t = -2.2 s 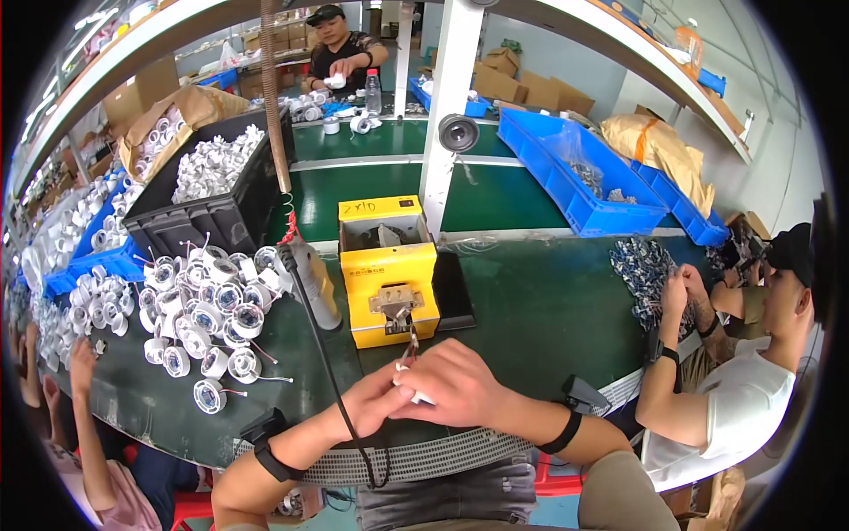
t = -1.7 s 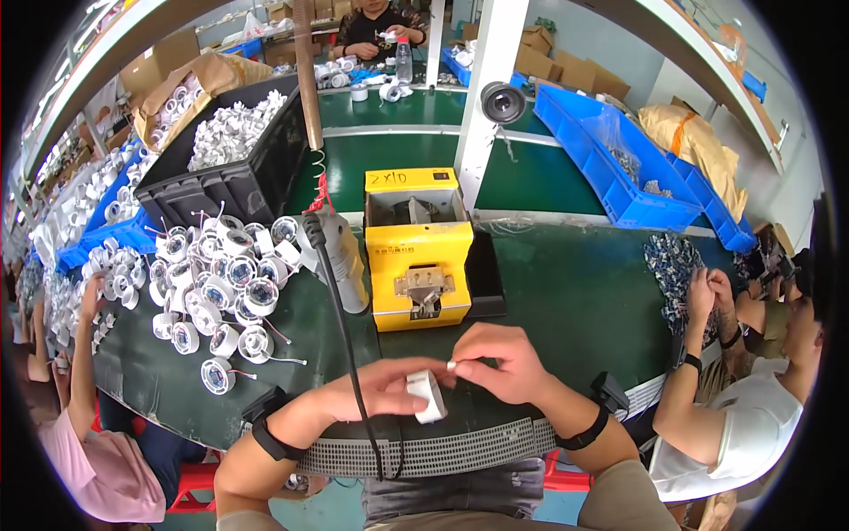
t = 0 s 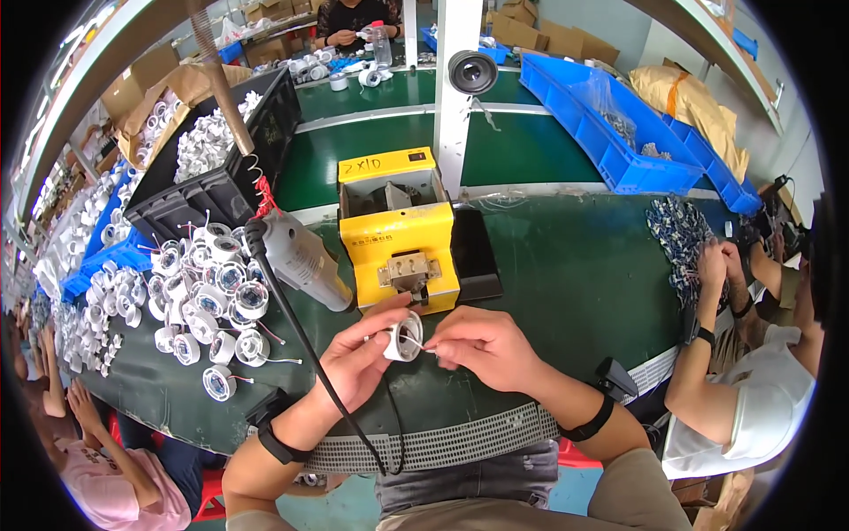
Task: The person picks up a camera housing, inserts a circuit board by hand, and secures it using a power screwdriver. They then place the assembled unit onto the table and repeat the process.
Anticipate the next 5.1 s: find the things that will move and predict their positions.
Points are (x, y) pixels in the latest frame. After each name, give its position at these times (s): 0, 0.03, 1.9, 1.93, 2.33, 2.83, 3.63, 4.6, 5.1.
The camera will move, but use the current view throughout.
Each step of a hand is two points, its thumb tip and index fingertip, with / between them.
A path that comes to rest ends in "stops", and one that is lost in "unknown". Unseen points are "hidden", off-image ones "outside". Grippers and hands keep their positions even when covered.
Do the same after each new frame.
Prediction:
grey power screwdriver: (302, 259) (302, 259) (412, 216) (424, 212) (455, 199) (461, 206) (453, 273) (445, 276) (343, 271)
white round camera housing: (403, 337) (404, 340) (414, 355) (412, 355) (413, 351) (411, 350) (407, 349) (400, 352) hidden
left hand: (385, 339)/(400, 305) (387, 344)/(401, 306) (417, 352)/(431, 334) (418, 350)/(429, 333) (418, 345)/(425, 330) (419, 345)/(425, 330) (414, 341)/(423, 331) (414, 343)/(418, 334) (376, 341)/(378, 321)
right hand: (444, 348)/(433, 333) (443, 352)/(432, 337) (382, 274)/(394, 199) (407, 252)/(419, 185) (437, 211)/(442, 177) (441, 219)/(444, 189) (438, 298)/(434, 257) (415, 313)/(417, 271) (372, 321)/(376, 267)

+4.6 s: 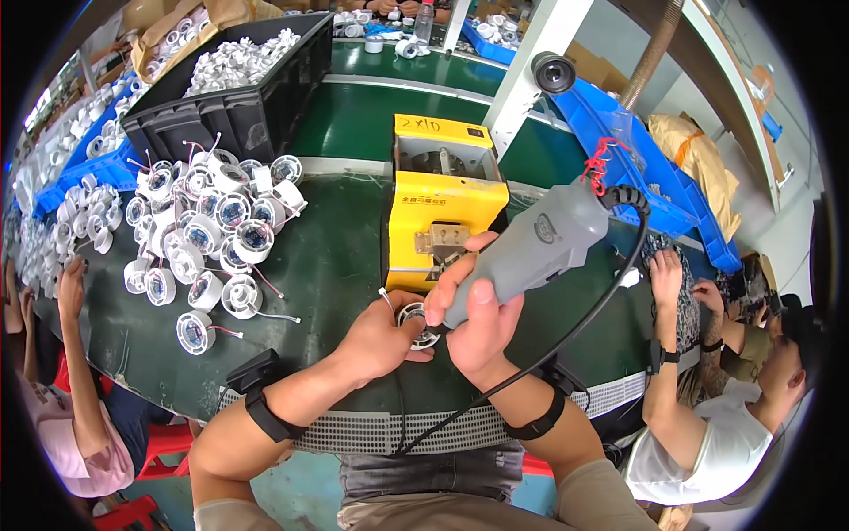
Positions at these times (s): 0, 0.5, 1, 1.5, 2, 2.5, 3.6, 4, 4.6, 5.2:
grey power screwdriver: (528, 251) (391, 226) (334, 205) stops
white round camera housing: (418, 325) hidden hidden hidden hidden hidden (279, 288) stops
white round camera housing: (629, 276) (629, 276) (615, 289) (476, 362) (439, 325) (428, 317) (440, 321) (442, 328) (439, 314) (455, 323)
small circuit board with wires: hidden (649, 286) (613, 278) (580, 296) (507, 331) hidden (466, 320) (494, 322) (507, 284) (472, 318)
left hand: (427, 318)/(429, 310) (385, 310)/(387, 289) unknown
right hand: (477, 284)/(470, 242) (418, 285)/(423, 230) (600, 289)/(614, 279) (437, 366)/(451, 335) (433, 343)/(448, 305) (445, 314)/(454, 286) (451, 327)/(459, 328) (449, 321)/(458, 313) (475, 317)/(479, 302) (451, 335)/(450, 318)

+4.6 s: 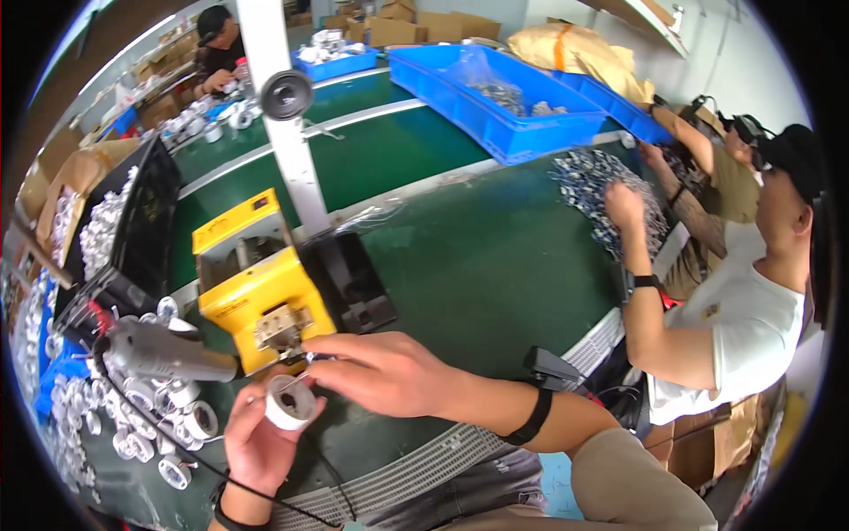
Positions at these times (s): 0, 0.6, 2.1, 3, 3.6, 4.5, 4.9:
grey power screwdriver: (166, 353) (166, 353) (160, 331) (271, 247) (278, 348) (294, 343) (160, 355)
white round camera housing: (291, 402) (300, 408) hidden (332, 394) (327, 393) (328, 411) hidden
white round camera housing: hidden hidden hidden hidden hidden (433, 306) (510, 228)
small circuit board with wires: (316, 358) (308, 400) hidden (335, 395) (330, 394) hidden hidden
left hand: (258, 402)/(266, 394) (279, 428)/(297, 362) (292, 401)/(293, 385) (328, 393)/(333, 371) (323, 388)/(332, 372) (309, 403)/(317, 383) (164, 398)/(142, 391)
right hand: (337, 383)/(327, 372) (320, 411)/(314, 395) (187, 370)/(188, 284) (257, 260)/(268, 203) (277, 374)/(285, 274) (295, 413)/(272, 332) (488, 222)/(520, 195)

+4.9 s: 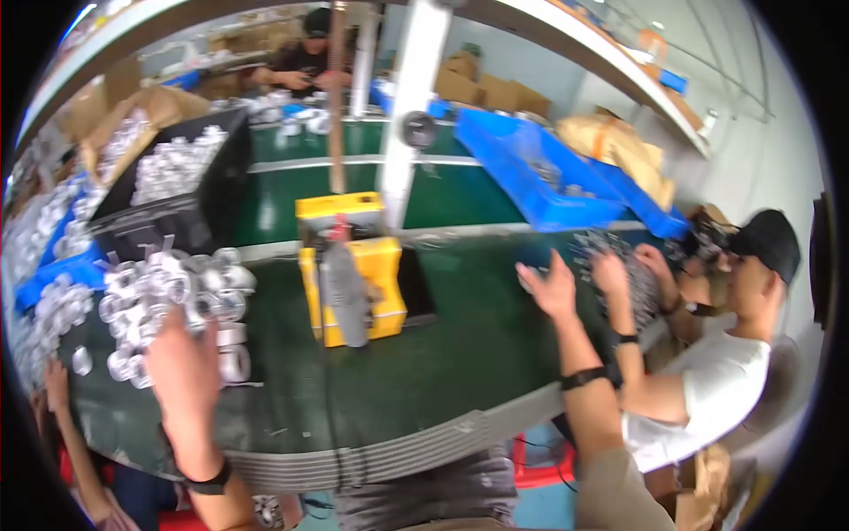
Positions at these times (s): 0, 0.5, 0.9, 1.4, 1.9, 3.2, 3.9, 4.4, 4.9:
grey power screwdriver: (345, 292) (345, 292) (345, 292) (345, 292) (345, 292) (345, 292) (345, 292) (458, 208) (446, 211)
white round camera housing: (537, 277) (389, 387) (376, 381) (375, 369) (393, 380) (395, 358) (376, 388) (377, 377) (377, 375)
left hand: (216, 326)/(193, 312) (373, 349)/(406, 368) (366, 355)/(391, 361) (352, 352)/(379, 350) (390, 362)/(407, 349) (375, 374)/(380, 328) (378, 377)/(383, 360) (381, 373)/(385, 359) (380, 370)/(385, 357)
right hand: (522, 268)/(550, 254) (389, 414)/(383, 362) (403, 375)/(400, 368) (393, 382)/(405, 380) (407, 378)/(412, 371) (392, 377)/(402, 363) (317, 339)/(331, 272) (394, 233)/(413, 194) (384, 238)/(399, 207)

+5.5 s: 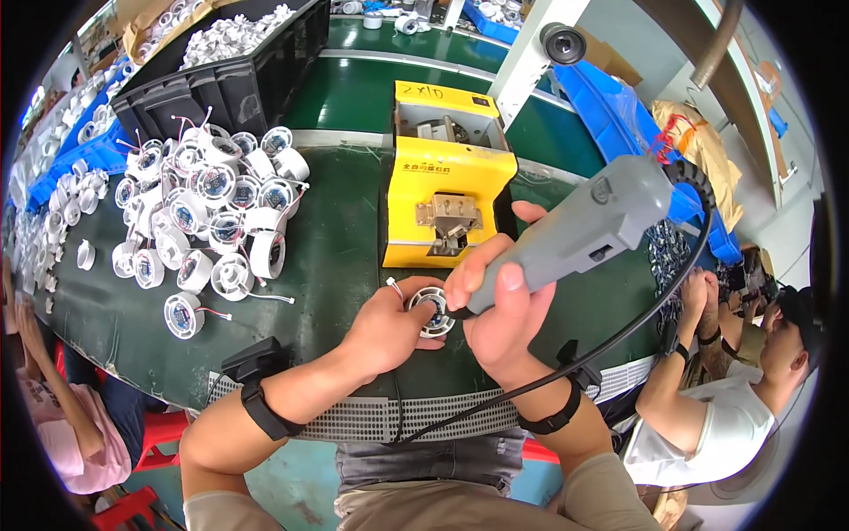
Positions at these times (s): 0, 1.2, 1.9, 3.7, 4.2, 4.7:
grey power screwdriver: (570, 236) (467, 198) (380, 196) hidden hidden hidden
left hand: (435, 303)/(443, 290) (250, 208)/(236, 123) (346, 272)/(349, 253) unknown
right hand: (506, 266)/(514, 204) (441, 250)/(461, 205) (372, 261)/(416, 208) unknown

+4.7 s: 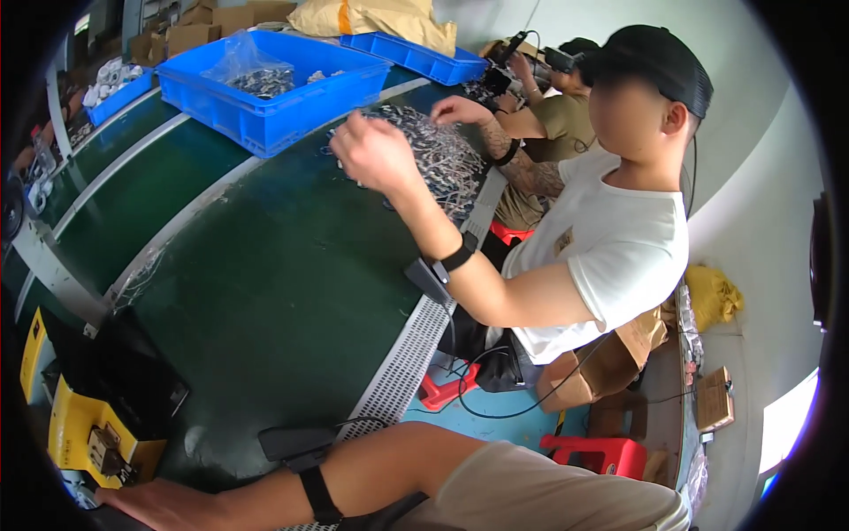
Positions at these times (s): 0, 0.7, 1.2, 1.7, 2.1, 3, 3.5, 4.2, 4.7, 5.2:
white round camera housing: hidden (248, 238) outside (178, 517) (183, 506) (168, 487) (165, 486) (172, 516) (184, 496) (183, 476)
small circuit board with wires: hidden hidden hidden hidden hidden (187, 475) (176, 467) (180, 505) (185, 497) (184, 476)
right hand: outside/(101, 479) (237, 257)/(262, 221) outside/(168, 528) (189, 507)/(187, 499) (202, 506)/(200, 495) (194, 473)/(176, 471) (184, 473)/(161, 464) (192, 503)/(171, 491) (144, 480)/(123, 463) unknown

